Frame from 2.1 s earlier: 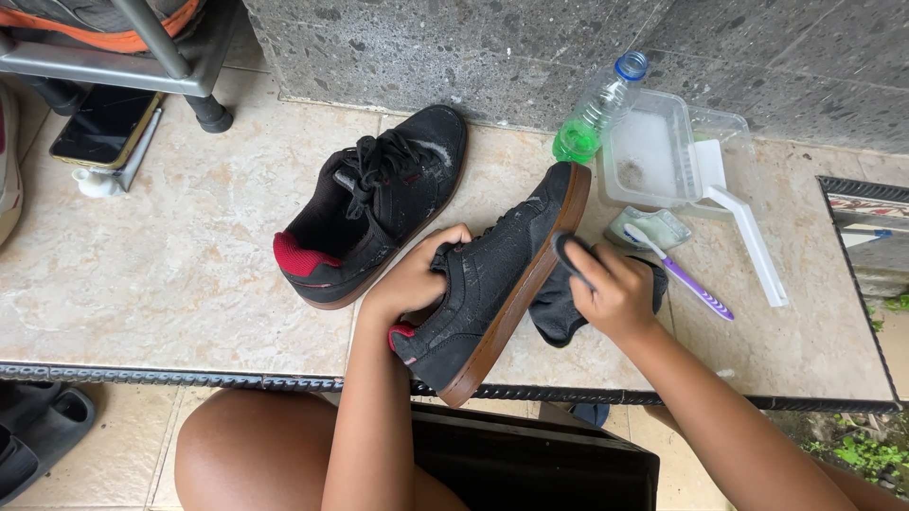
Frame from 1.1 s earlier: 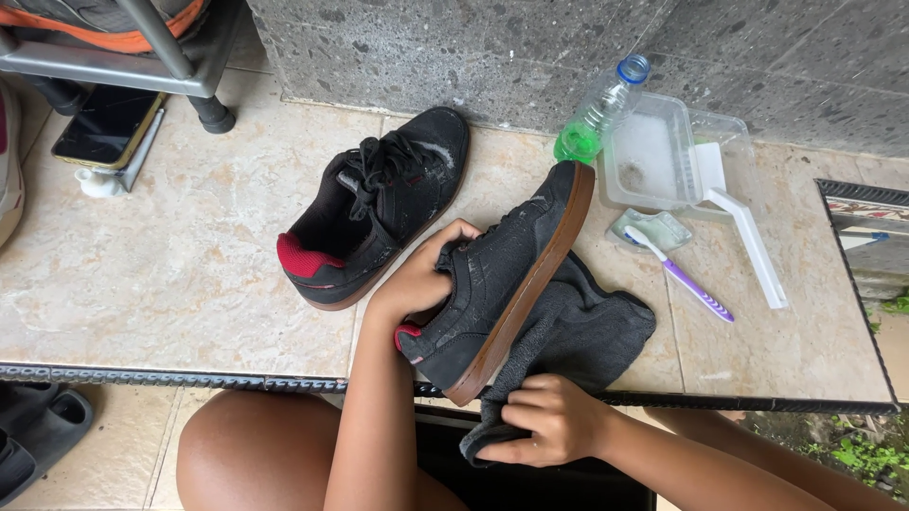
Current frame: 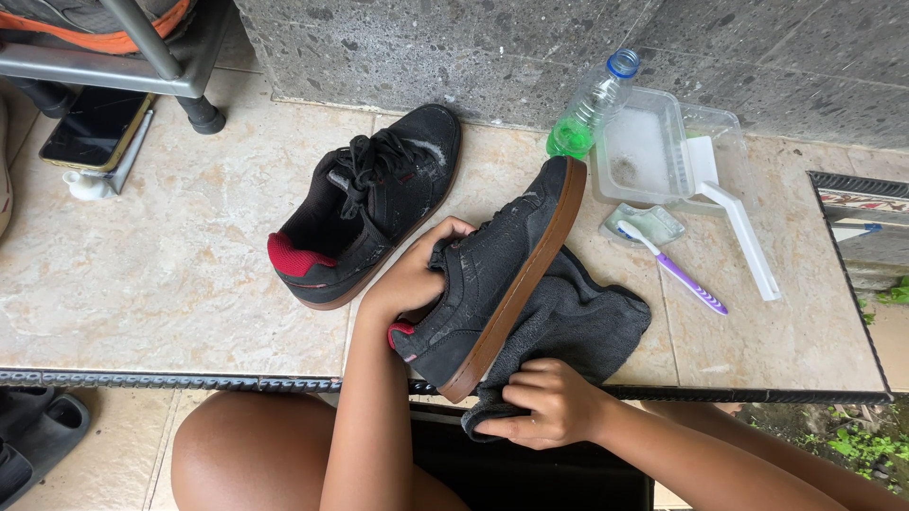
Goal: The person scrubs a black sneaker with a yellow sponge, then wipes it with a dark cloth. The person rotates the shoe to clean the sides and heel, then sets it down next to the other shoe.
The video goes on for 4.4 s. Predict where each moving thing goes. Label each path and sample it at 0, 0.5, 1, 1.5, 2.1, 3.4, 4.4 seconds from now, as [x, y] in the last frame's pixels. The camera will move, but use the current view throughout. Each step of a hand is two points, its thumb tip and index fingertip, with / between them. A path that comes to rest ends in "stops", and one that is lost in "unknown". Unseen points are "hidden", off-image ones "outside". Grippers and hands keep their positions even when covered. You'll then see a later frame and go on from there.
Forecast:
black sneaker with gum sole and red heel collar: [490, 278] [493, 277] [450, 249] [537, 243] [514, 232] [517, 257] [529, 255]
dark grey cloth with yellow underside: [565, 334] [572, 323] [560, 295] [605, 292] [585, 297] [588, 336] [589, 329]
left hand: [455, 272]/[477, 245] [461, 269]/[476, 237] [446, 209]/[437, 197] [451, 235]/[480, 227] [512, 255]/[494, 266] [525, 259]/[497, 287] [527, 255]/[505, 280]
right hand: [492, 425]/[474, 425] [530, 385]/[519, 374] [573, 303]/[583, 276] [548, 315]/[628, 216] [536, 336]/[587, 244] [600, 314]/[590, 281] [571, 250]/[565, 202]

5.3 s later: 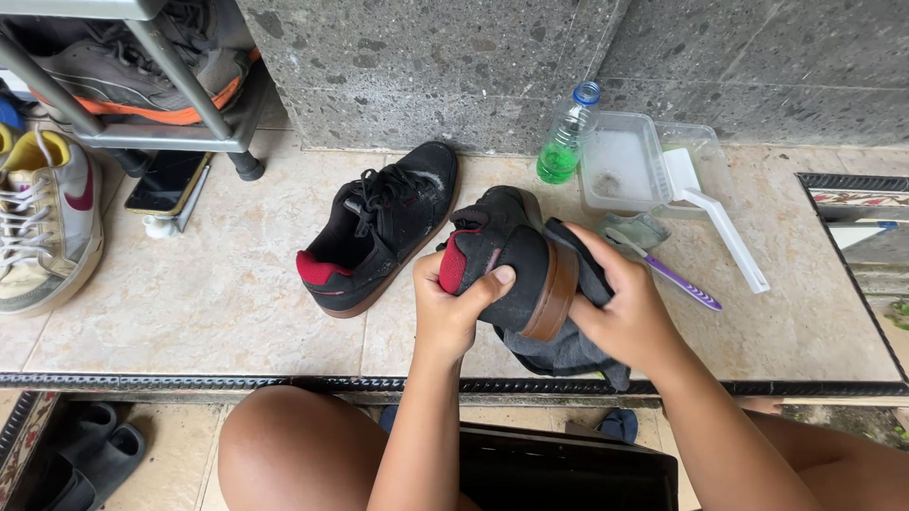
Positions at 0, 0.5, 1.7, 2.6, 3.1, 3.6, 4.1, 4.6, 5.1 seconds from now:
black sneaker with gum sole and red heel collar: [508, 264] [503, 263] [547, 287] [537, 285] [534, 283] [544, 293] [549, 294] [506, 297] [498, 304]
dark grey cloth with yellow underside: [572, 334] [583, 344] [602, 374] [580, 365] [573, 367] [584, 371] [565, 376] [571, 373] [554, 360]
left hand: [505, 272]/[485, 289] [497, 272]/[481, 286] [552, 291]/[504, 319] [530, 289]/[513, 306] [525, 281]/[482, 314] [544, 293]/[525, 311] [547, 293]/[526, 309] [474, 336]/[445, 333] [460, 344]/[436, 316]
right hand: [578, 295]/[558, 222] [594, 305]/[566, 254] [613, 373]/[581, 363] [592, 354]/[593, 360] [567, 369]/[629, 355] [642, 339]/[600, 344] [603, 270]/[587, 243] [563, 351]/[543, 316] [566, 325]/[549, 289]

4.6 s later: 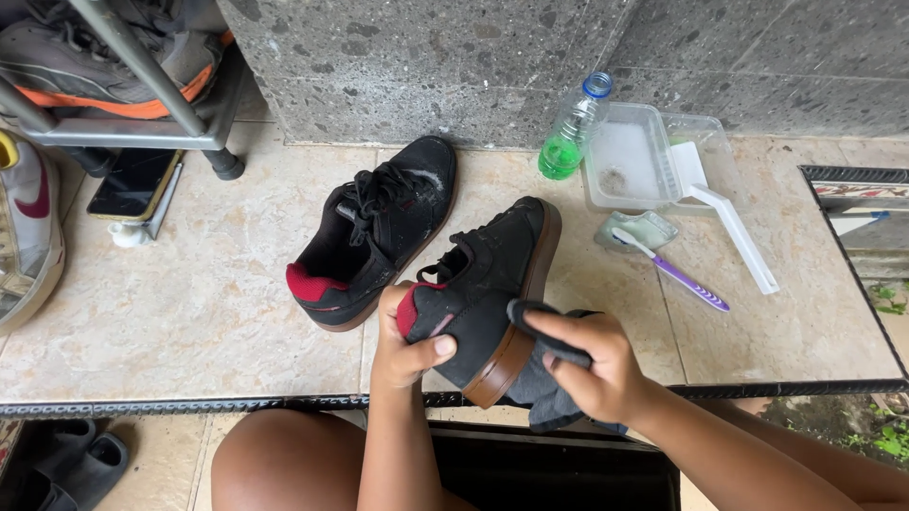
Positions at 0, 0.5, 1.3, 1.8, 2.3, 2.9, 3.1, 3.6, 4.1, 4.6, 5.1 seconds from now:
black sneaker with gum sole and red heel collar: [486, 298] [478, 304] [453, 310] [443, 316] [448, 319] [455, 311] [456, 313] [458, 306] [456, 306] [454, 300] [457, 298]
dark grey cloth with yellow underside: [554, 375] [537, 358] [527, 368] [521, 368] [534, 354] [536, 349] [526, 370] [527, 356] [526, 356] [520, 357] [526, 344]
left hand: [452, 341]/[423, 336] [438, 347]/[414, 317] [384, 348]/[389, 321] [385, 340]/[388, 320] [372, 337]/[376, 321] [374, 344]/[376, 335] [373, 352]/[378, 338] [373, 353]/[387, 293] [372, 341]/[376, 329] [376, 336]/[387, 318] [365, 336]/[384, 309]
right hand: [546, 352]/[525, 316] [550, 322]/[532, 284] [532, 336]/[511, 308] [533, 323]/[511, 294] [576, 274]/[569, 234] [580, 277]/[569, 237] [528, 341]/[507, 318] [551, 297]/[553, 245] [549, 294]/[557, 251] [543, 296]/[534, 265] [559, 280]/[569, 238]

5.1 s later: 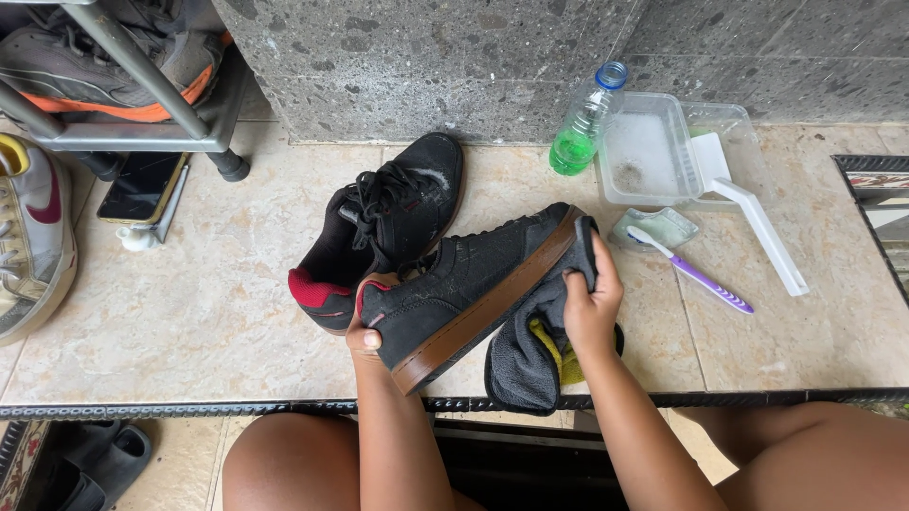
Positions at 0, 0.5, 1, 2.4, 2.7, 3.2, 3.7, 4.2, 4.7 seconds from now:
black sneaker with gum sole and red heel collar: [469, 292] [469, 296] [469, 294] [467, 292] [466, 292] [463, 293] [466, 297] [464, 297] [511, 269]
dark grey cloth with yellow underside: [540, 338] [541, 342] [541, 340] [540, 337] [541, 337] [537, 338] [535, 346] [527, 354] [534, 367]
left hand: [377, 330]/[395, 304] [377, 333]/[400, 301] [380, 325]/[394, 308] [380, 339]/[399, 298] [384, 340]/[401, 302] [368, 366]/[380, 331] [383, 334]/[394, 294] [389, 333]/[397, 294] [471, 304]/[463, 271]
right hand: [574, 272]/[585, 229] [572, 271]/[592, 225] [572, 272]/[593, 226] [570, 270]/[591, 223] [571, 269]/[590, 223] [570, 275]/[580, 229] [567, 292]/[560, 258] [544, 306]/[526, 280] [555, 345]/[544, 313]

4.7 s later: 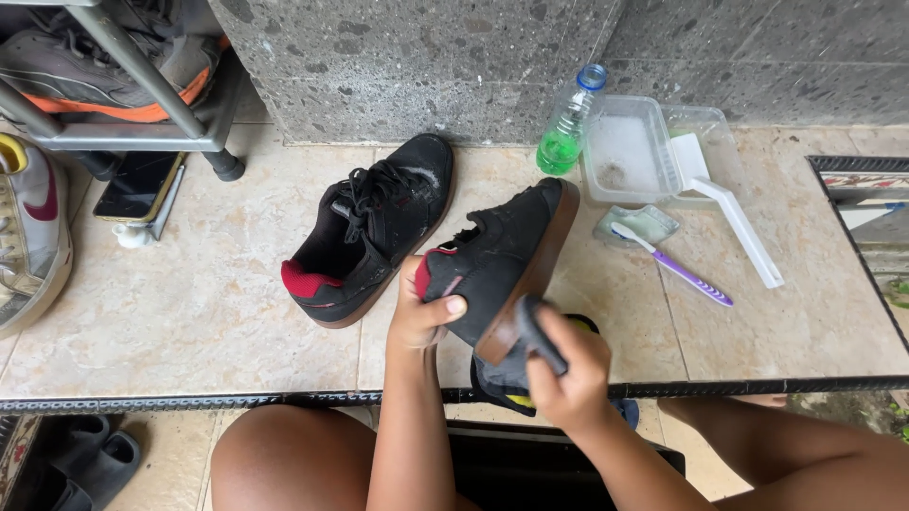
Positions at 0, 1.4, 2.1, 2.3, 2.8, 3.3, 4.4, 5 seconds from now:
black sneaker with gum sole and red heel collar: [500, 270] [500, 256] [499, 257] [499, 256] [541, 240] [558, 242] [573, 260] [487, 285]
dark grey cloth with yellow underside: [523, 363] [544, 320] [531, 332] [532, 332] [558, 324] [582, 304] [626, 317] [551, 359]
left hand: [461, 304]/[453, 272] [447, 279]/[438, 255] [464, 241]/[437, 237] [463, 241]/[443, 237] [493, 240]/[478, 231] [498, 246]/[491, 231] [476, 284]/[476, 244] [455, 237]/[426, 235]
right hand: [543, 342]/[532, 310] [583, 241]/[569, 204] [551, 273]/[523, 256] [544, 274]/[513, 259] [586, 256]/[558, 236] [639, 243]/[604, 230] [682, 279]/[723, 208] [565, 338]/[578, 288]

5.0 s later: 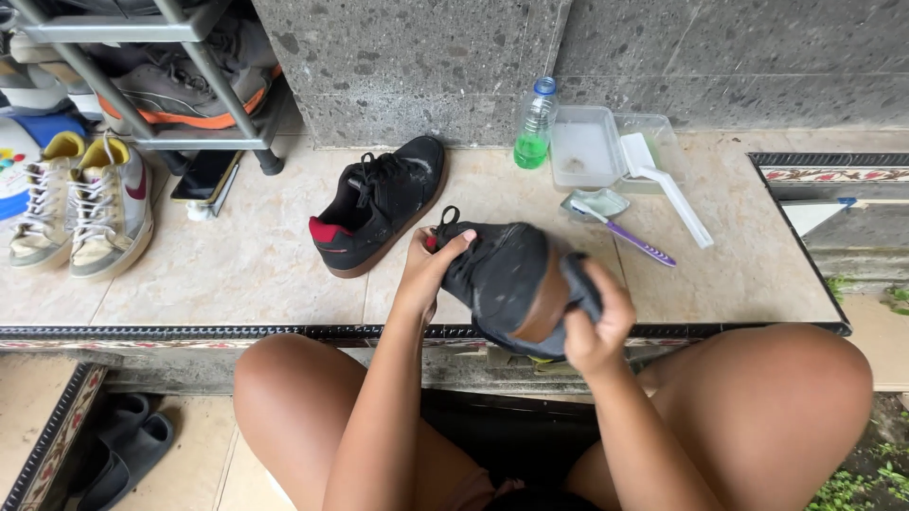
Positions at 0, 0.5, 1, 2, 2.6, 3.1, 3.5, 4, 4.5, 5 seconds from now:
black sneaker with gum sole and red heel collar: [501, 273] [461, 316] [478, 314] [475, 309] [480, 314] stops
dark grey cloth with yellow underside: [557, 321] [511, 368] [515, 385] [526, 346] [533, 337] [532, 335] [541, 329] [540, 332] [533, 345] [534, 345]
left hand: [473, 233]/[449, 237] [419, 259]/[424, 265] [461, 254]/[448, 270] [457, 244]/[449, 248] [463, 248]/[456, 251] stops
right hand: [567, 304]/[572, 261] [508, 334]/[493, 308] [507, 391]/[476, 385] [530, 299]/[507, 266] [534, 263]/[513, 241] [539, 274]/[523, 252] [539, 260]/[519, 237] [534, 246]/[513, 229] [535, 274]/[511, 251] [528, 275]/[515, 256]

